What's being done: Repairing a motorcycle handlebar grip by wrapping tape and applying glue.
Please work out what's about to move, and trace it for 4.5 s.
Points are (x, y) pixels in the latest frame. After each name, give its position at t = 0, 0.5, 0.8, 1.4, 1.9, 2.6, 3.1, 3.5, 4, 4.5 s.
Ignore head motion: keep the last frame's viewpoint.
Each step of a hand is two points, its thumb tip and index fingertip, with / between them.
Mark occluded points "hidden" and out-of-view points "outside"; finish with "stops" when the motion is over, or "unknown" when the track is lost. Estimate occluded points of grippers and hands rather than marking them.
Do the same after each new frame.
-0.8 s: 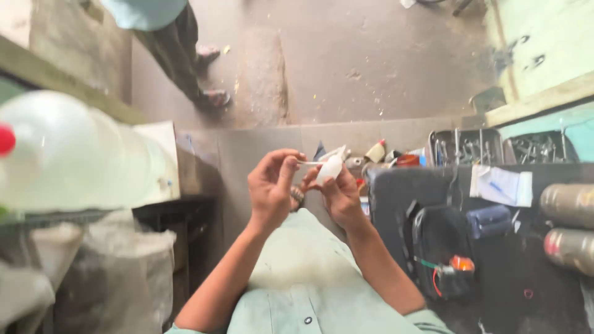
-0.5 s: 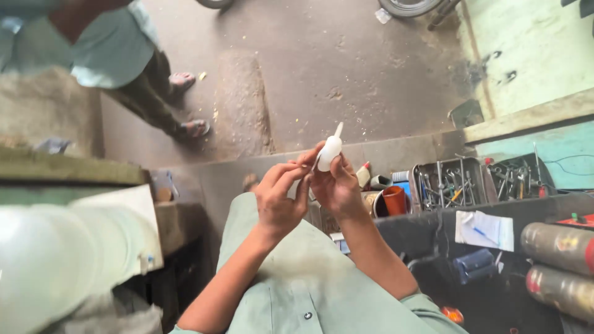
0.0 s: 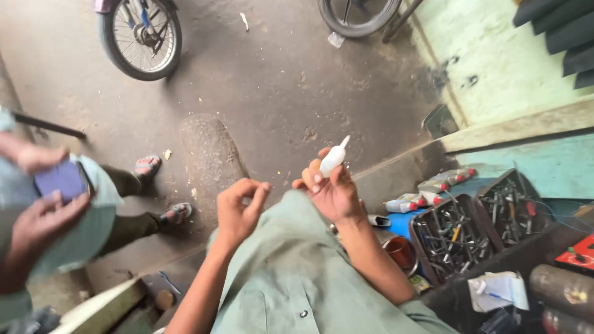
small white glue bottle: (333, 160) outside outside outside outside outside outside outside stops
left hand: (270, 190)/(268, 191) (240, 25)/(243, 32) outside outside outside outside outside outside outside outside
right hand: (341, 173)/(322, 156) outside outside outside outside outside outside outside outside outside

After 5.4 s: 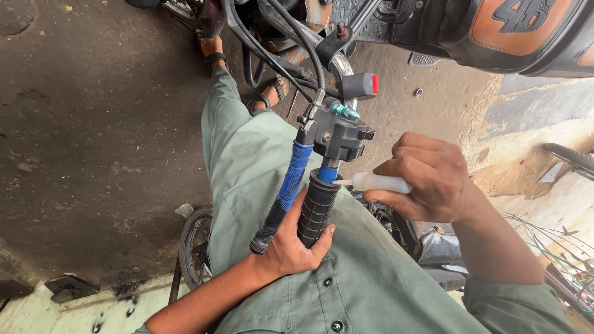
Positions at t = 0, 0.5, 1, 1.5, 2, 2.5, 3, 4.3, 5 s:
small white glue bottle: (381, 183) (380, 183) (385, 177) (391, 187) (353, 280) (115, 321) outside hidden outside
left hand: (331, 232)/(315, 186) (331, 231)/(315, 188) (331, 232)/(317, 187) (346, 241)/(310, 185) (360, 301)/(361, 274) outside outside outside outside
right hand: (363, 198)/(383, 175) (367, 193)/(388, 175) (365, 188)/(388, 171) (402, 199)/(383, 180) (364, 278)/(329, 258) (149, 294)/(139, 278) outside outside outside

